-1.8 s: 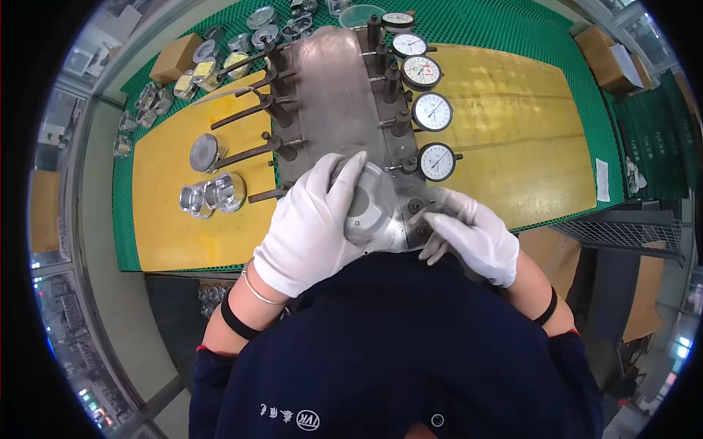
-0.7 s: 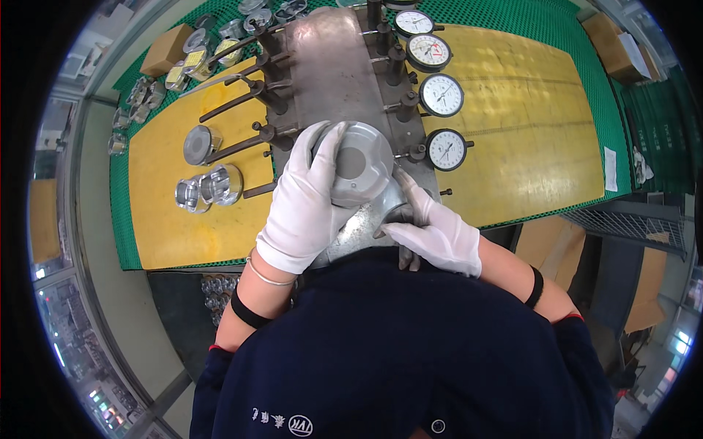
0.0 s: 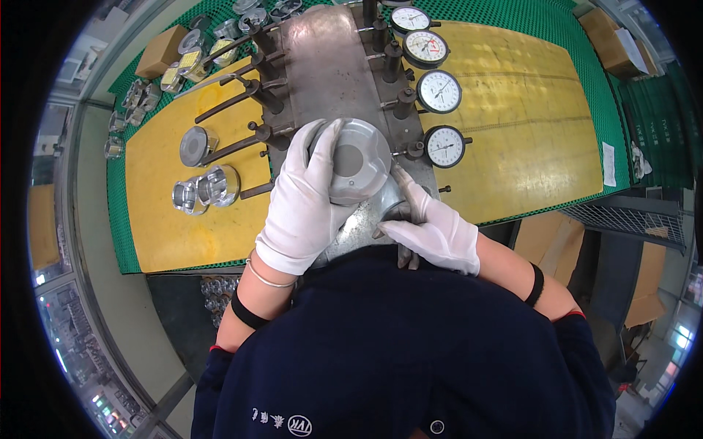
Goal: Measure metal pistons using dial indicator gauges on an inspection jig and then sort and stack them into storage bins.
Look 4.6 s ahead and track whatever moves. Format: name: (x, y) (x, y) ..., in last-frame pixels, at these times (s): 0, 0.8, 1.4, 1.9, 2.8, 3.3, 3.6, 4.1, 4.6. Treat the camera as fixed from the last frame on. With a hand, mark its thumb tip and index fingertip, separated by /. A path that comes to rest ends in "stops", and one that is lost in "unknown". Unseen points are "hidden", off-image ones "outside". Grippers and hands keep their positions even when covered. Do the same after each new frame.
silver metal piston: (350, 163) (349, 162) (351, 163) (419, 121) (508, 76) (453, 44) stops
silver metal piston: (220, 185) (220, 185) (220, 185) (220, 185) (217, 192) (215, 245) (227, 242) (358, 195) (353, 168)
right hand: (384, 226)/(396, 162) (388, 220)/(398, 164) (387, 226)/(397, 167) (384, 225)/(397, 166) (523, 86)/(518, 81) (465, 45)/(473, 46) (454, 187)/(424, 103) (381, 227)/(358, 150) (389, 234)/(396, 172)

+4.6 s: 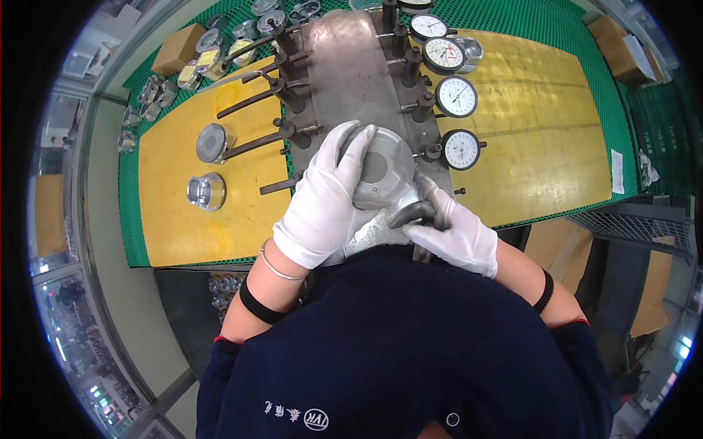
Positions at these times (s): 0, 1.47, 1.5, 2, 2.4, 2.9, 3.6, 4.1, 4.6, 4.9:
silver metal piston: (375, 167) (374, 158) (374, 158) (374, 158) (372, 159) (372, 168) (373, 159) (374, 157) (407, 217) (371, 191)
left hand: (377, 200)/(373, 128) (368, 203)/(349, 118) (362, 218)/(343, 130) outside/(454, 401) (357, 209)/(347, 137) (369, 201)/(368, 135) (369, 192)/(364, 127) (370, 193)/(365, 126) (356, 217)/(352, 148) (325, 218)/(339, 159)
right hand: (407, 233)/(413, 173) (406, 230)/(413, 166) (407, 228)/(415, 165) (417, 222)/(421, 163) (411, 218)/(419, 165) (406, 236)/(413, 172) (403, 231)/(413, 168) (402, 230)/(413, 172) (420, 252)/(387, 163) (383, 222)/(365, 154)

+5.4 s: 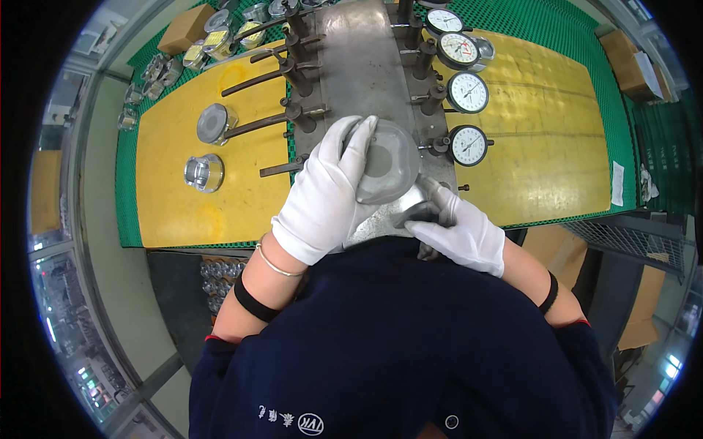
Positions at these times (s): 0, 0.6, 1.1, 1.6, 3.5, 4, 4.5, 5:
silver metal piston: (379, 161) (380, 149) (380, 148) (377, 147) hidden (389, 162) (567, 163) (568, 157)
silver metal piston: (203, 172) (203, 172) (203, 172) (203, 172) (203, 172) (203, 172) (202, 175) (202, 221)
left hand: (376, 193)/(372, 120) (379, 179)/(373, 107) (378, 178)/(372, 107) (353, 163)/(336, 92) unknown
right hand: (410, 227)/(415, 175) (404, 222)/(416, 162) (403, 221)/(419, 160) (412, 213)/(417, 162) (403, 217)/(416, 162) (414, 219)/(423, 155) (579, 161)/(571, 156) (581, 152)/(583, 148)

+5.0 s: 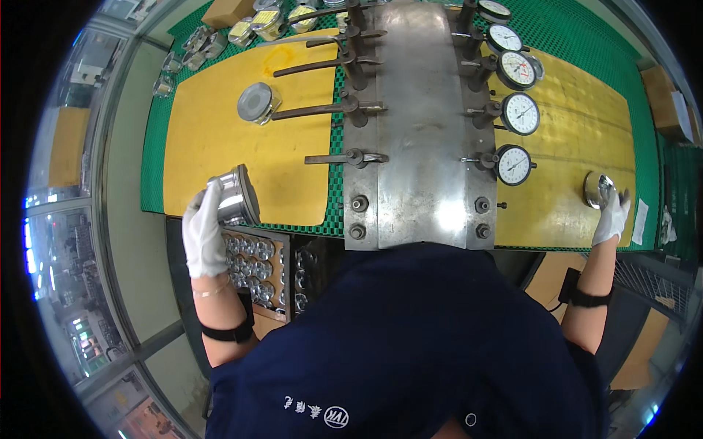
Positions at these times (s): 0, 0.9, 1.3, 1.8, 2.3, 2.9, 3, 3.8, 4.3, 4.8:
silver metal piston: (233, 198) (428, 179) (430, 156) (430, 155) (487, 210) (559, 104) (557, 98) (555, 82) stops
silver metal piston: (258, 103) (258, 103) (258, 103) (258, 103) (258, 103) (254, 105) (255, 106) (232, 191) (413, 184) (421, 154)
left hand: (216, 180)/(226, 183) (413, 209)/(423, 135) (421, 186)/(427, 114) (422, 184)/(426, 112) (401, 224)/(415, 181) (270, 123)/(249, 86) (266, 122)/(248, 89) (250, 209)/(221, 151) (409, 218)/(435, 152) (413, 187)/(432, 121)
right hand: (612, 187)/(614, 183) (452, 230)/(469, 167) (444, 232)/(461, 175) (441, 231)/(461, 173) (519, 200)/(503, 163) (571, 100)/(561, 103) (568, 94)/(559, 94) (614, 163)/(605, 136) (499, 196)/(484, 166) (447, 228)/(461, 173)

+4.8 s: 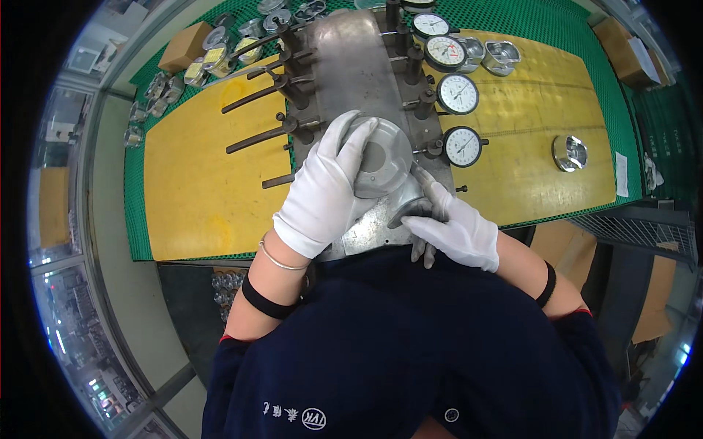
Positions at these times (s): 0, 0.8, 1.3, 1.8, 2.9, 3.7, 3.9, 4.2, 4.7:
silver metal piston: (569, 153) (569, 153) (569, 153) (569, 153) (569, 153) (618, 149) (619, 145) (611, 149) hidden
silver metal piston: (373, 157) (374, 155) (373, 156) (498, 178) (528, 65) (528, 65) (528, 65) (528, 65) hidden
left hand: (368, 190)/(370, 123) (371, 184)/(374, 120) (372, 185)/(372, 120) (402, 229)/(412, 142) (252, 215)/(252, 214) (222, 265)/(220, 253) (220, 279)/(222, 269) (227, 341)/(221, 328) outside
right hand: (407, 222)/(416, 166) (404, 223)/(416, 164) (402, 224)/(414, 163) (483, 188)/(463, 157) (570, 105)/(568, 102) (613, 151)/(614, 149) (613, 148)/(610, 148) (596, 180)/(597, 173) (433, 256)/(438, 247)

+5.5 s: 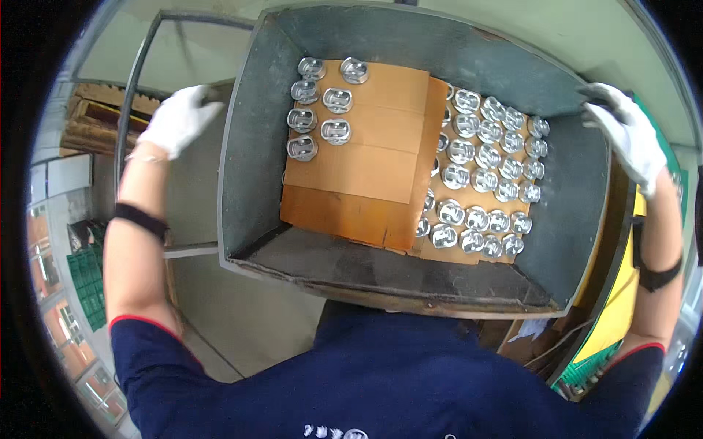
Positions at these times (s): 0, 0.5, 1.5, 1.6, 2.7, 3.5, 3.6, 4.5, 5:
bunch of four silver pistons: (320, 125) (320, 125) (316, 125) (316, 125) (322, 127) (321, 139) (319, 146) (367, 189) (583, 259)
bunch of three silver pistons: (323, 77) (323, 77) (312, 77) (311, 77) (343, 75) (393, 122) (400, 149) (545, 275) (631, 327)
left hand: (218, 111)/(209, 103) (324, 139)/(310, 115) (333, 133)/(329, 118) (334, 131)/(330, 118) (337, 127)/(335, 128) (329, 150)/(333, 144) (326, 156)/(330, 152) (363, 187)/(363, 176) (564, 253)/(574, 235)
right hand: (586, 109)/(581, 96) (369, 96)/(374, 88) (316, 88)/(322, 65) (315, 88)/(321, 65) (355, 75)/(356, 67) (403, 127)/(402, 121) (409, 154)/(410, 146) (541, 285)/(546, 271) (627, 330)/(627, 326)

